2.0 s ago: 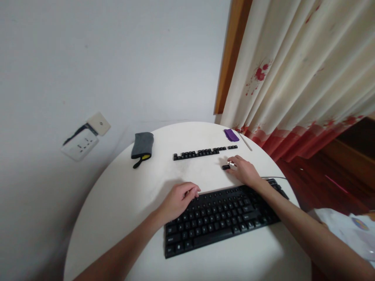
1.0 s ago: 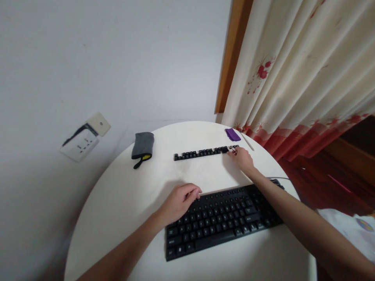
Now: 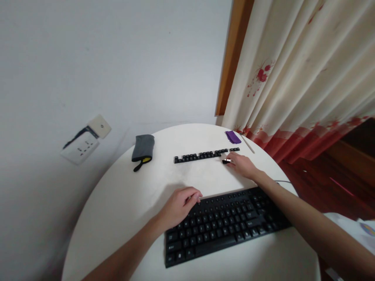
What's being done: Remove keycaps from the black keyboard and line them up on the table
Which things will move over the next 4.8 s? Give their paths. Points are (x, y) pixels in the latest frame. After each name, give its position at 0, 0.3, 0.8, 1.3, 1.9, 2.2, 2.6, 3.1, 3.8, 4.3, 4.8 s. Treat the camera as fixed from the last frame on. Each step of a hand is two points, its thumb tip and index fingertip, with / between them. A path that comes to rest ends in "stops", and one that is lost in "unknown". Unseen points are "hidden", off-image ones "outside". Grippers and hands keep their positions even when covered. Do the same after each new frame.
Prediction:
wire keycap puller with black handle: (230, 161) (233, 161) (233, 157) (233, 157) (232, 153) (231, 152) (232, 151) (232, 146) (232, 146) (231, 146) (255, 136)
wide black keycap: (225, 162) (227, 159) (229, 161) (227, 157) (225, 155) stops
right hand: (229, 164)/(227, 162) (232, 161)/(227, 158) (232, 157)/(228, 157) (228, 159)/(228, 156) (227, 158)/(231, 159) (227, 157)/(229, 158) (228, 156)/(230, 156) (230, 149)/(229, 149) (230, 150)/(229, 151) (230, 151)/(230, 153) (247, 135)/(245, 141)

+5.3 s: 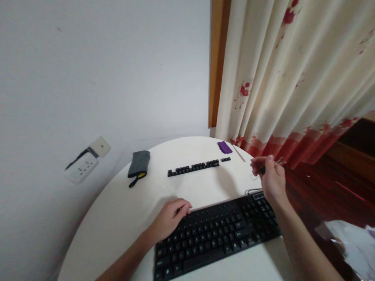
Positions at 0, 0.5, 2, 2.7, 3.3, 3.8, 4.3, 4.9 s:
wire keycap puller with black handle: (263, 169) (274, 174) (248, 197) stops
left hand: (188, 206)/(190, 213) (187, 200)/(189, 205) (167, 178)/(164, 170) (169, 186)/(169, 169) stops
right hand: (269, 156)/(253, 163) (281, 163)/(263, 171) (246, 188)/(242, 195) stops

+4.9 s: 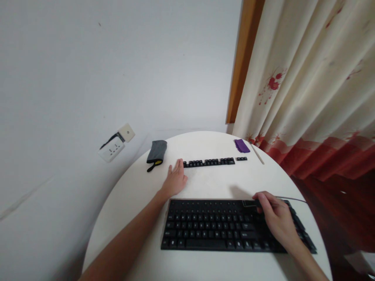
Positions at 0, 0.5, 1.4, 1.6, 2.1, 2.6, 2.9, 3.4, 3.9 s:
wire keycap puller with black handle: (260, 204) (264, 200) (266, 202) (266, 202) (267, 202) (265, 202) (268, 204) (268, 205) (265, 205)
left hand: (183, 176)/(183, 160) (174, 169)/(178, 163) (180, 172)/(186, 170) (180, 171)/(185, 165) (180, 172)/(186, 166) (178, 169)/(181, 165) stops
right hand: (258, 195)/(253, 200) (266, 191)/(259, 196) (267, 192)/(262, 199) (267, 192)/(262, 198) (267, 193)/(262, 198) (266, 192)/(261, 201) (268, 192)/(264, 203) (259, 198)/(264, 211) (256, 199)/(259, 211)

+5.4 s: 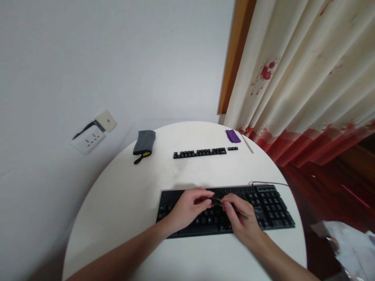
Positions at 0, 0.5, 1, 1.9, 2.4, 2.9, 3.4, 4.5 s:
wire keycap puller with black handle: (229, 206) (228, 202) (227, 206) (239, 152) (237, 149) (237, 149) (237, 149) (265, 194)
small black keycap: (212, 200) (210, 199) (213, 198) (232, 155) (231, 153) stops
left hand: (213, 202)/(217, 197) (212, 203)/(212, 196) (212, 200)/(209, 189) (204, 189)/(206, 188) (204, 190)/(207, 189) (204, 190)/(207, 190) (205, 192)/(209, 194) (207, 194)/(210, 197)
right hand: (225, 206)/(221, 207) (230, 202)/(221, 199) (219, 202)/(214, 199) (234, 158)/(235, 155) (232, 155)/(234, 155) (232, 155)/(234, 154) (232, 155)/(234, 155) (263, 186)/(257, 189)

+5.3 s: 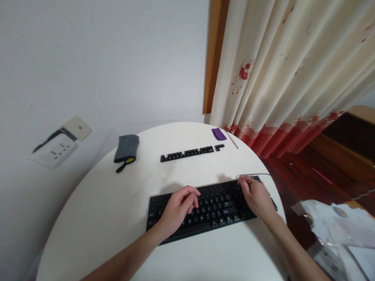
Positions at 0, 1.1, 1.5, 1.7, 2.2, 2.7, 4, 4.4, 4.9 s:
wire keycap puller with black handle: (244, 184) (210, 191) (210, 192) (209, 193) (210, 192) (223, 183) (231, 151) (229, 150) (227, 147)
small black keycap: hidden (195, 191) (195, 193) (196, 195) (197, 192) (197, 193) (223, 152) (223, 151) (221, 150)
left hand: (196, 194)/(200, 197) (197, 194)/(199, 192) (196, 195)/(200, 199) (196, 196)/(199, 201) (197, 195)/(198, 191) (196, 194)/(196, 194) (188, 183)/(194, 194) stops
right hand: (241, 179)/(239, 186) (204, 187)/(200, 198) (209, 185)/(201, 196) (207, 186)/(201, 199) (207, 187)/(202, 197) (220, 175)/(212, 184) (225, 154)/(225, 153) (226, 154)/(228, 154) (224, 152)/(226, 151)

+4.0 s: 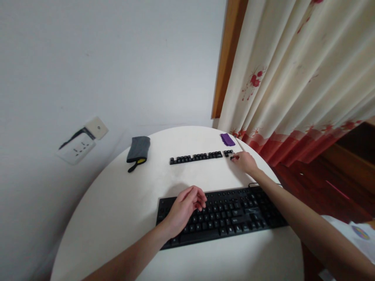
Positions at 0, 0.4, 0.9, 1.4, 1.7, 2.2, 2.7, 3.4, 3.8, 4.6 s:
wire keycap puller with black handle: (240, 157) (238, 155) (236, 153) (235, 153) (235, 152) (271, 178) (267, 190) (264, 193) (257, 189) (220, 201)
small black keycap: hidden hidden hidden hidden hidden hidden hidden (252, 198) (242, 194) (205, 199)
left hand: (198, 187)/(203, 198) (199, 188)/(204, 199) (198, 188)/(204, 199) (198, 188)/(204, 199) (199, 188)/(204, 199) (199, 188)/(204, 200) (199, 188)/(205, 199) (200, 188)/(205, 200) (206, 195)/(206, 201) (207, 205)/(205, 200)
right hand: (233, 160)/(233, 159) (234, 159)/(236, 159) (232, 157)/(234, 157) (232, 157)/(233, 157) (232, 157)/(233, 157) (272, 166)/(264, 176) (263, 182)/(262, 192) (261, 181)/(259, 192) (255, 177)/(250, 188) (215, 198)/(210, 206)

